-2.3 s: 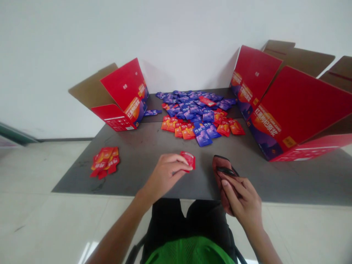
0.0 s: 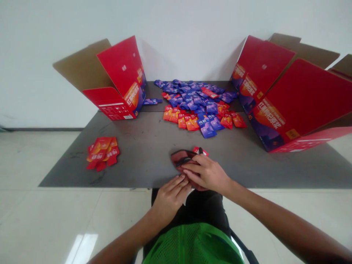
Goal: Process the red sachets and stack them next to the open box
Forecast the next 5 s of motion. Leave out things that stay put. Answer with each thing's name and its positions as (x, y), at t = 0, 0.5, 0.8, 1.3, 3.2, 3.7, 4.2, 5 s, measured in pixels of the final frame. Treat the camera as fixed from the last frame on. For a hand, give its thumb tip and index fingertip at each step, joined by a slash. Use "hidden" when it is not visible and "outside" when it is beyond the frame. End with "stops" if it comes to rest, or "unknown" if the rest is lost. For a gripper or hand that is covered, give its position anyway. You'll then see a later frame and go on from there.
small reddish iron with black handle: (186, 163) (184, 166) (208, 139) (191, 150) hidden hidden hidden (235, 157)
red sachet: (198, 156) (198, 156) (195, 163) (191, 167) (101, 154) (111, 147) (117, 144) (117, 144)
left hand: (187, 192)/(192, 187) (188, 190)/(192, 187) (189, 190)/(193, 185) (189, 190)/(192, 185) (84, 157)/(93, 153) (101, 156)/(92, 149) (141, 152)/(142, 147) (187, 118)/(182, 115)
right hand: (188, 170)/(184, 166) (187, 173)/(182, 167) (204, 142)/(201, 139) (190, 159)/(186, 155) unknown

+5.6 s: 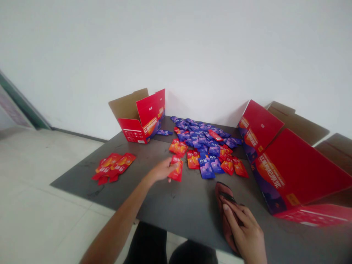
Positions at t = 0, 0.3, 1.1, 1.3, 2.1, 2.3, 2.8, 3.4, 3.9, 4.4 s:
small reddish iron with black handle: (228, 210) (228, 209) (218, 197) (179, 194) (168, 200) (181, 176) (170, 196) (175, 191) (167, 200) (166, 200)
red sachet: (180, 178) (176, 195) (177, 201) (173, 207) (174, 205) (174, 204) (171, 215) (173, 210) (179, 189) (179, 188)
right hand: (226, 211)/(224, 201) (225, 209)/(224, 199) (216, 199)/(214, 191) (181, 208)/(176, 199) (170, 211)/(166, 204) (180, 185)/(179, 180) (172, 209)/(168, 201) (174, 203)/(172, 196) (169, 213)/(165, 205) (169, 213)/(165, 204)

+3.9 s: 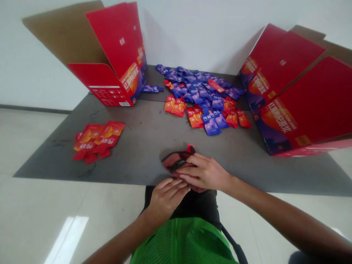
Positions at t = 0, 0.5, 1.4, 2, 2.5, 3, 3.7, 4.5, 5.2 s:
small reddish iron with black handle: (179, 164) (178, 166) (183, 157) (225, 150) (235, 169) (234, 169) (201, 155) (181, 160) (187, 143)
red sachet: (190, 152) (189, 150) (185, 175) (192, 169) (194, 164) (190, 158) (188, 164) (189, 174) (189, 164)
left hand: (185, 191)/(190, 189) (185, 191)/(189, 191) (184, 191)/(191, 189) (197, 167)/(193, 160) (206, 159)/(202, 155) (192, 184)/(197, 173) (186, 195)/(192, 187) (182, 194)/(189, 187) (183, 193)/(191, 188)
right hand: (184, 176)/(177, 169) (185, 177)/(178, 169) (186, 171)/(180, 164) (227, 156)/(222, 146) (236, 174)/(233, 164) (234, 174)/(231, 165) (204, 165)/(198, 157) (184, 168)/(178, 163) (188, 151)/(185, 147)

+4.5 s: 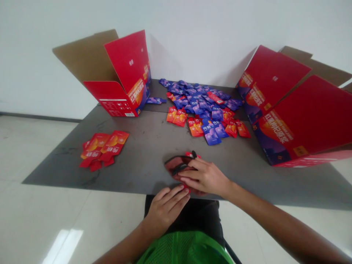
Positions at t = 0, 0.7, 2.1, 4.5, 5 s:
small reddish iron with black handle: (181, 169) (188, 152) (182, 155) hidden hidden
red sachet: (190, 183) (189, 173) (189, 175) (100, 145) (110, 145)
left hand: (182, 204)/(190, 197) (184, 203)/(191, 197) (183, 202)/(191, 197) (98, 153)/(92, 143) (108, 153)/(101, 148)
right hand: (184, 177)/(179, 172) (189, 160)/(185, 156) (184, 163)/(181, 159) unknown

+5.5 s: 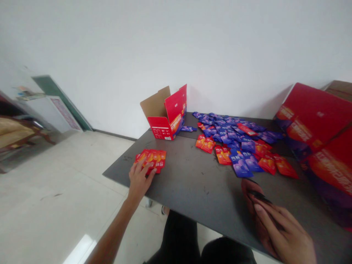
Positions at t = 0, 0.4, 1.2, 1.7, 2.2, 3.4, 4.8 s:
small reddish iron with black handle: (259, 208) (260, 208) (260, 209) (260, 208) (255, 207) (217, 172) (199, 199)
red sachet: (223, 155) (223, 155) (213, 158) (212, 198) (212, 197) (210, 199) (213, 191)
left hand: (155, 170)/(154, 165) (218, 161)/(215, 157) (215, 157)/(211, 161) (214, 199)/(206, 203) (212, 230)/(215, 216) (208, 229)/(211, 225) (205, 226)/(209, 229)
right hand: (258, 212)/(255, 201) (258, 211)/(253, 199) (259, 208)/(252, 197) (259, 208)/(254, 196) (254, 206)/(249, 195) (217, 178)/(214, 175) (203, 213)/(197, 205)

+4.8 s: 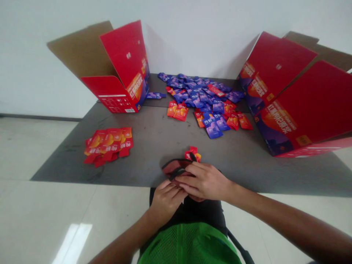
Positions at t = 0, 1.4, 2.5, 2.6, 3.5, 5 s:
small reddish iron with black handle: (179, 171) (195, 135) (189, 139) (193, 135) (181, 161) (231, 161)
red sachet: (192, 158) (189, 168) (188, 168) (189, 168) (183, 177) (190, 169)
left hand: (187, 191)/(191, 191) (190, 191)/(192, 188) (188, 192)/(191, 190) (188, 193)/(192, 190) (186, 192)/(191, 190) (195, 155)/(188, 147)
right hand: (184, 183)/(178, 176) (195, 144)/(191, 141) (191, 145)/(189, 142) (192, 144)/(189, 140) (183, 174)/(178, 169) (232, 165)/(230, 156)

